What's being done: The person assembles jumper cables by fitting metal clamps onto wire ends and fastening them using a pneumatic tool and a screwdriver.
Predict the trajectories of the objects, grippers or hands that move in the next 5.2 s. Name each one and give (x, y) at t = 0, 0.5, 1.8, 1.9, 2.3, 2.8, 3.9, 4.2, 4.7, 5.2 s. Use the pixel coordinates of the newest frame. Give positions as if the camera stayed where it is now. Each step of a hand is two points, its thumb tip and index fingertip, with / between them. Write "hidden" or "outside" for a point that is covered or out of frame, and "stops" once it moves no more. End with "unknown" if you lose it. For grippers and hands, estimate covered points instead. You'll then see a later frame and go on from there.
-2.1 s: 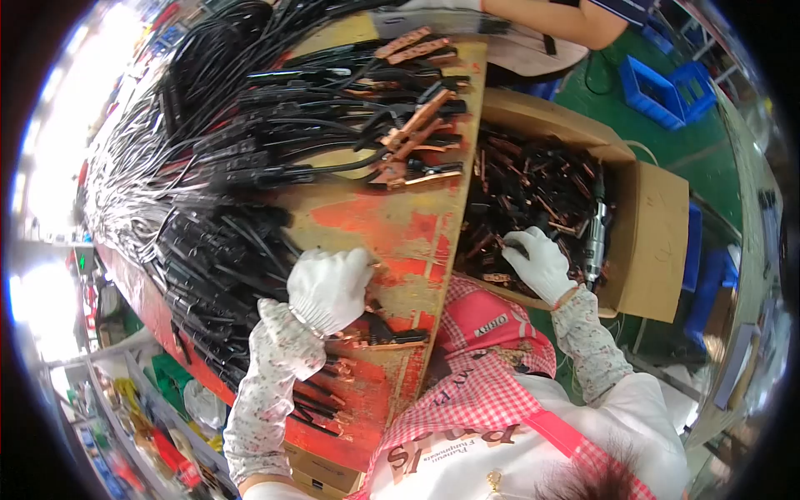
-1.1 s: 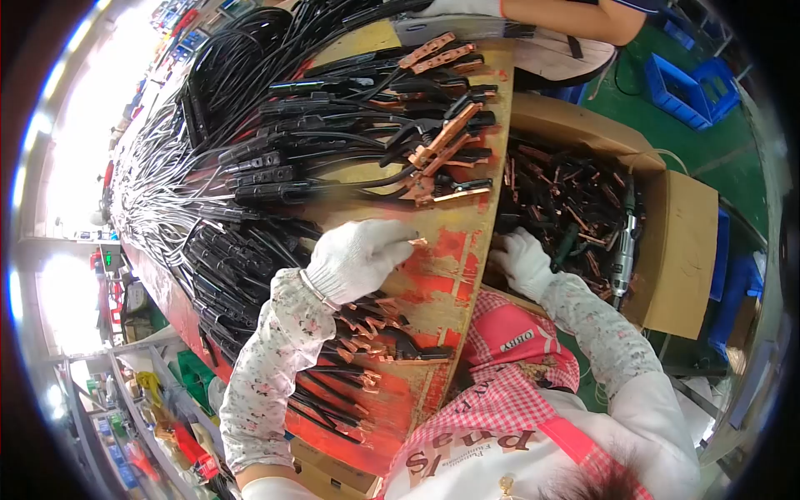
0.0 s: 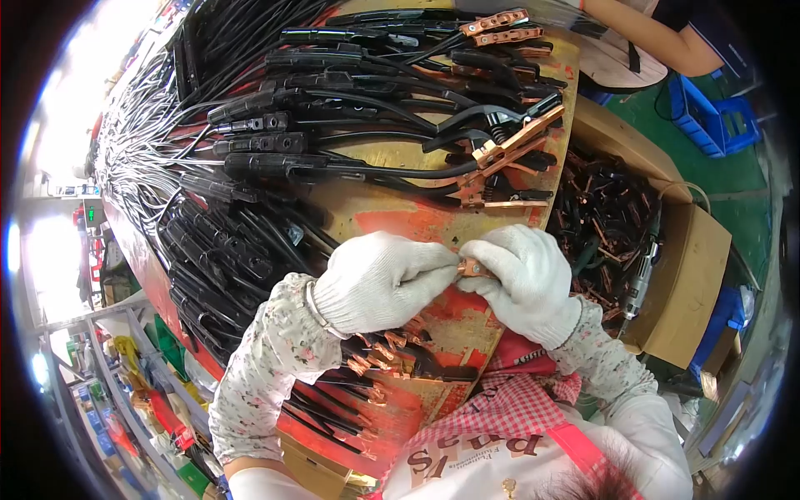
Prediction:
silver pneumatic screwdriver: (644, 272) (644, 272) (644, 272) (644, 272) (644, 265) (694, 225) (592, 276) (567, 300) (565, 319) (653, 283)
copper clamp with black lever: (479, 267) (465, 270) (462, 270) (486, 263) stops
black cable with plastic handle: (312, 230) (313, 234) (312, 227) (309, 231) (309, 235) (313, 234) (330, 243) (333, 239) (333, 236) (326, 245)
left hand: (445, 278)/(447, 266) (438, 279)/(432, 285) (434, 289)/(428, 263) (438, 292)/(433, 252) (451, 286)/(451, 246) (448, 278)/(444, 253) (456, 281)/(431, 269) (449, 281)/(439, 261) (452, 280)/(435, 265) (455, 276)/(443, 256)
right hand: (466, 285)/(470, 251) (458, 284)/(453, 254) (459, 291)/(457, 249) (535, 254)/(553, 200) (629, 269)/(631, 269) (693, 232)/(676, 159) (524, 337)/(540, 202) (499, 354)/(495, 233) (505, 362)/(501, 246) (586, 304)/(577, 211)

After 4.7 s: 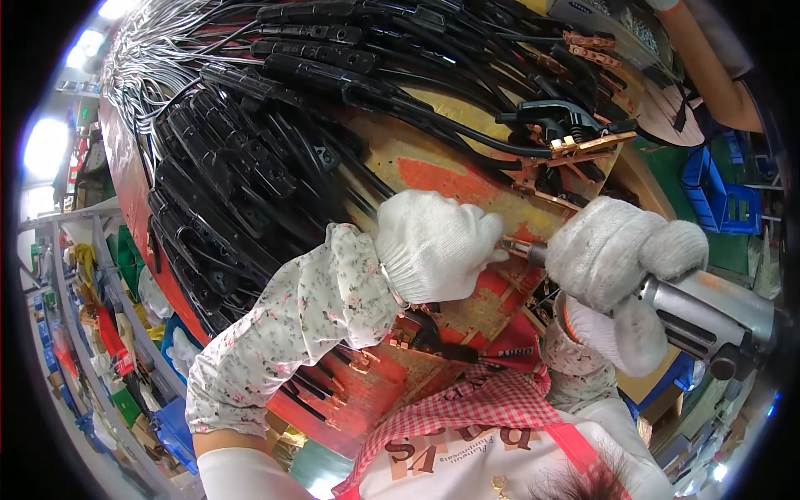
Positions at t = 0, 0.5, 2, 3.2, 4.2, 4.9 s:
silver pneumatic screwdriver: (681, 306) (742, 340) (621, 255) (647, 298) stops
copper clamp with black lever: (519, 247) (521, 249) (558, 205) stops
copper clamp with black lever: hidden hidden hidden (529, 259) (487, 255) (475, 246)
black cable with plastic handle: (365, 175) (357, 180) (445, 161) stops
black cable with plastic handle: hidden hidden hidden (323, 149) (339, 168) (333, 165)
left hand: (483, 256)/(471, 237) (490, 253)/(485, 230) (524, 469)/(583, 419) (435, 230)/(440, 215) (459, 256)/(451, 251) (438, 251)/(444, 239)
right hand: (623, 340)/(661, 233) (666, 304)/(671, 228) (619, 230)/(624, 223) (519, 281)/(538, 247) (479, 263)/(487, 237) (472, 257)/(478, 231)

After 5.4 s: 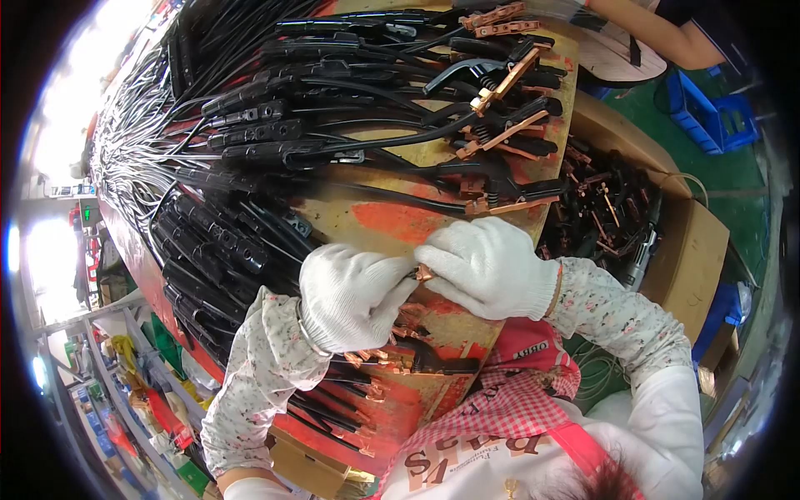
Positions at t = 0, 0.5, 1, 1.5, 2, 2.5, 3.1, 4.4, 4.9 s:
silver pneumatic screwdriver: (642, 254) (642, 254) (641, 258) (705, 307) (602, 352) (597, 317) outside (293, 493) outside
copper clamp with black lever: (430, 271) (435, 276) (471, 267) (469, 258) (440, 265) (449, 265) (459, 265) (462, 268) (441, 268)
black cable with plastic handle: (290, 240) (298, 234) (295, 243) (297, 242) (303, 237) (305, 241) (307, 240) (313, 237) (302, 237)
left hand: (407, 288)/(406, 276) (405, 286)/(412, 270) (435, 289)/(427, 262) (430, 280)/(422, 261) (429, 278)/(415, 264) (441, 285)/(411, 274) (441, 284)/(416, 273) (443, 284)/(418, 272) (436, 282)/(418, 271)
right hand: (430, 280)/(429, 258) (434, 288)/(432, 262) (624, 260)/(624, 264) (703, 256)/(684, 207) (547, 248)/(558, 172) (512, 247)/(465, 225) (527, 398)/(519, 246) (508, 399)/(498, 313) (499, 388)/(514, 326)

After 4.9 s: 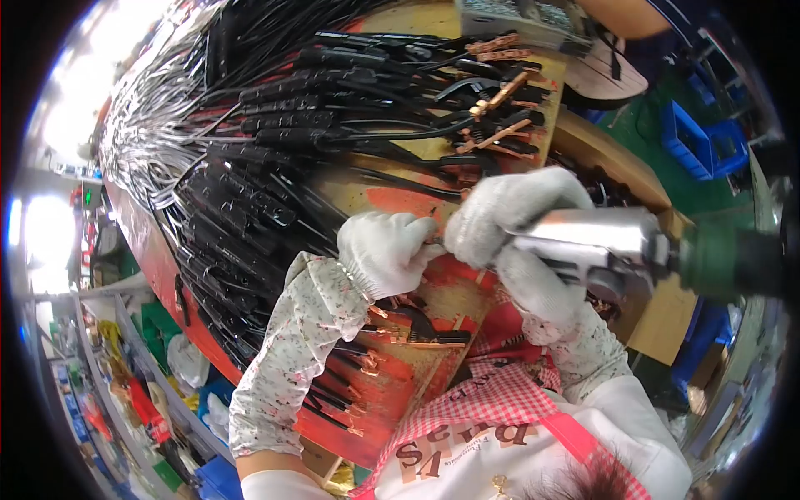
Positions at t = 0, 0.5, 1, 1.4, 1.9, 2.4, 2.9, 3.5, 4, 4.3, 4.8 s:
silver pneumatic screwdriver: (588, 247) (637, 270) (627, 278) (619, 284) stops
copper clamp with black lever: (440, 237) (487, 208) (504, 180) stops
copper clamp with black lever: hidden hidden hidden hidden (603, 262) (466, 245) (451, 250) (438, 244) (438, 241) (438, 241) (468, 245)
black cable with plastic handle: (322, 206) (341, 177) (370, 156) (392, 183) stops
black cable with plastic handle: hidden hidden hidden (335, 248) (286, 204) (318, 209) (321, 213) (311, 209) (311, 207) (312, 208) (316, 211)
left hand: (435, 252)/(420, 240) (440, 205)/(441, 193) (464, 188)/(469, 145) (430, 320)/(444, 285) (383, 229)/(372, 223) (425, 248)/(436, 230) (431, 250)/(422, 256) (414, 252)/(409, 244) (419, 254)/(413, 242) (412, 255)/(412, 243) (435, 261)/(432, 230)
right hand: (490, 268)/(497, 219) (616, 268)/(617, 272) (578, 214)/(583, 192) (577, 214)/(577, 202) (629, 231)/(611, 237) (458, 263)/(463, 235) (446, 259)/(445, 232) (434, 260)/(438, 236) (434, 256)/(441, 238) (433, 259)/(434, 237) (621, 287)/(643, 278)

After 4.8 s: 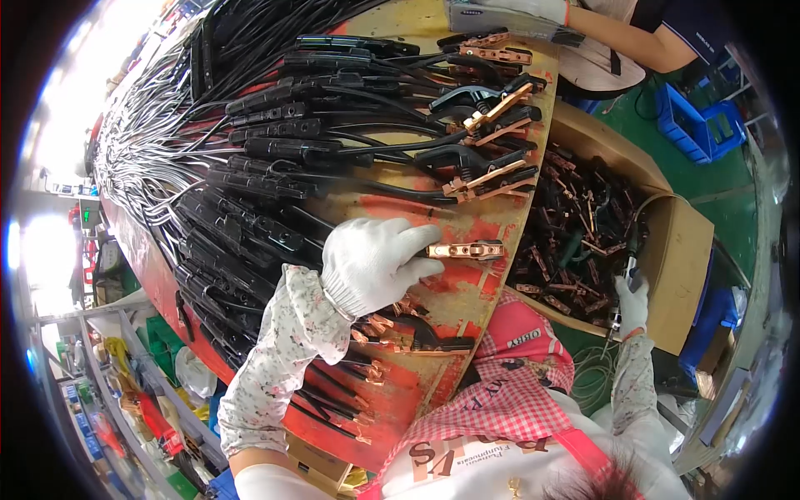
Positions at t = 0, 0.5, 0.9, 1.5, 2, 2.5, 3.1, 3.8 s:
silver pneumatic screwdriver: (628, 278) (643, 200) (557, 172) (521, 189) (488, 203) (577, 193) (634, 269) (630, 279)
copper clamp with black lever: (468, 251) (468, 233) (445, 237) (451, 235) (452, 235) (464, 237) (489, 183) (482, 185)
black cable with plastic handle: (310, 222) (312, 225) (318, 226) (325, 229) (329, 230) (321, 228) (350, 183) (373, 185)
left hand: (435, 269)/(430, 237) (436, 251)/(430, 229) (436, 253)/(416, 246) (428, 256)/(420, 239) (438, 253)/(416, 246) (439, 246)/(424, 236) (451, 198)/(451, 164) (384, 301)/(377, 287)
right hand: (626, 279)/(648, 269) (669, 186)/(642, 150) (510, 170)/(497, 134) (497, 209)/(501, 147) (461, 252)/(463, 178) (484, 191)/(499, 157) (621, 280)/(644, 266) (522, 281)/(534, 265)

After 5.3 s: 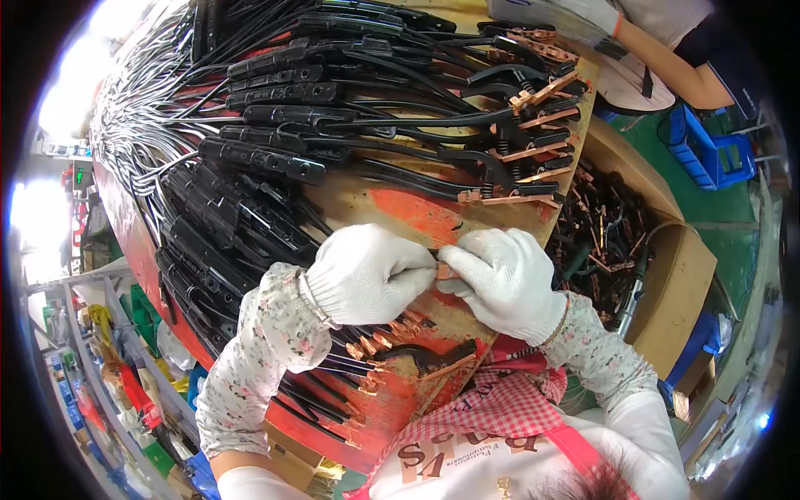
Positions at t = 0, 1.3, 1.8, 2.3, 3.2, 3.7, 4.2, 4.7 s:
silver pneumatic screwdriver: (632, 300) (632, 298) (643, 286) (627, 235) (581, 298) (621, 291) (635, 286) (633, 285)
copper clamp with black lever: (451, 270) (476, 254) (476, 253) (448, 250) (453, 249) (458, 250) (475, 262) (503, 235)
black cable with plastic handle: (312, 222) (298, 241) (298, 238) (311, 223) (317, 229) (312, 238) (334, 221) (374, 165)
left hand: (423, 279)/(424, 276) (437, 270)/(438, 236) (440, 270)/(440, 238) (428, 265)/(426, 247) (438, 268)/(416, 258) (439, 262)/(428, 243) (438, 269)/(438, 251) (452, 235)/(470, 215)
right hand: (451, 285)/(449, 256) (622, 299)/(648, 291) (688, 255)/(667, 238) (578, 201)/(554, 137) (511, 321)/(534, 230) (507, 289)/(525, 235) (621, 288)/(622, 289) (573, 198)/(586, 184)

